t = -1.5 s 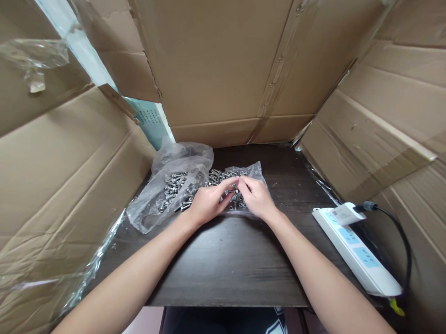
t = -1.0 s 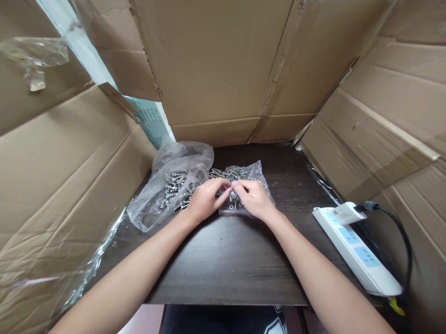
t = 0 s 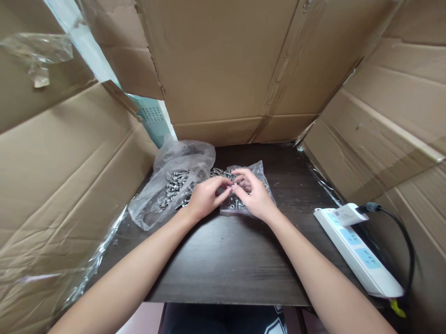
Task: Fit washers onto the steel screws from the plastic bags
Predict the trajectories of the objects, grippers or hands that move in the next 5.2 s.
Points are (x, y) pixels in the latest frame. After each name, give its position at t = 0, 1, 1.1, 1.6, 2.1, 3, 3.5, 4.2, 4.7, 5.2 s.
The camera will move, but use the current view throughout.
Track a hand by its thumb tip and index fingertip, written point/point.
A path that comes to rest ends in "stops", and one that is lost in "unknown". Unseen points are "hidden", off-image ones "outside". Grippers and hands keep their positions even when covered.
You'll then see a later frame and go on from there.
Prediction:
steel screw with washer and nut: (231, 186) (232, 186) (233, 186) (231, 186) (234, 185) (229, 182) (226, 180) (224, 181) (224, 181) (227, 179)
left hand: (231, 188)/(232, 186) (231, 189)/(232, 187) (231, 189)/(232, 187) (231, 189)/(232, 187) (231, 188)/(232, 187) (222, 181)/(222, 180) (223, 183)/(224, 181) (220, 185)/(224, 181) (222, 184)/(225, 181) (223, 182)/(226, 179)
right hand: (233, 186)/(231, 174) (235, 184)/(232, 173) (236, 182)/(232, 175) (233, 185)/(230, 177) (411, 178)/outside (226, 175)/(218, 176) (227, 181)/(222, 178) (223, 183)/(220, 178) (227, 180)/(221, 180) (227, 181)/(223, 175)

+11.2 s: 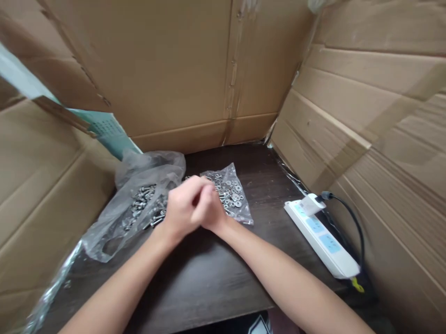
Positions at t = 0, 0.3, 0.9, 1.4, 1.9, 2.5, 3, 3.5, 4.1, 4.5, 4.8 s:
steel screw with washer and nut: hidden (193, 189) (196, 195) stops
left hand: (209, 189)/(214, 195) (193, 197)/(194, 181) (196, 198)/(198, 194) (197, 201)/(199, 197) (198, 200)/(198, 198) (198, 199)/(198, 197) (197, 199)/(197, 196) (197, 200)/(197, 198) stops
right hand: (189, 191)/(185, 193) (197, 187)/(191, 186) (197, 196)/(196, 189) (200, 200)/(196, 197) (201, 198)/(197, 196) (199, 204)/(197, 186) (200, 202)/(194, 196) (199, 201)/(196, 195) (205, 193)/(200, 189) (202, 196)/(198, 187) (201, 199)/(197, 186)

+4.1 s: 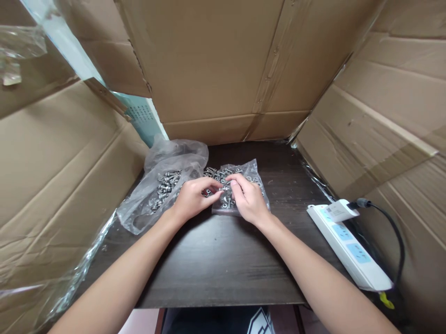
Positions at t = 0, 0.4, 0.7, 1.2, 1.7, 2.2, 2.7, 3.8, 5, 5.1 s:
right hand: (230, 184)/(224, 179) (228, 186)/(223, 176) (226, 189)/(222, 176) (226, 187)/(222, 177) (229, 184)/(223, 175) (228, 185)/(222, 178) (227, 187)/(221, 178) (228, 185)/(220, 184) (229, 189)/(223, 174) (228, 193)/(223, 173)

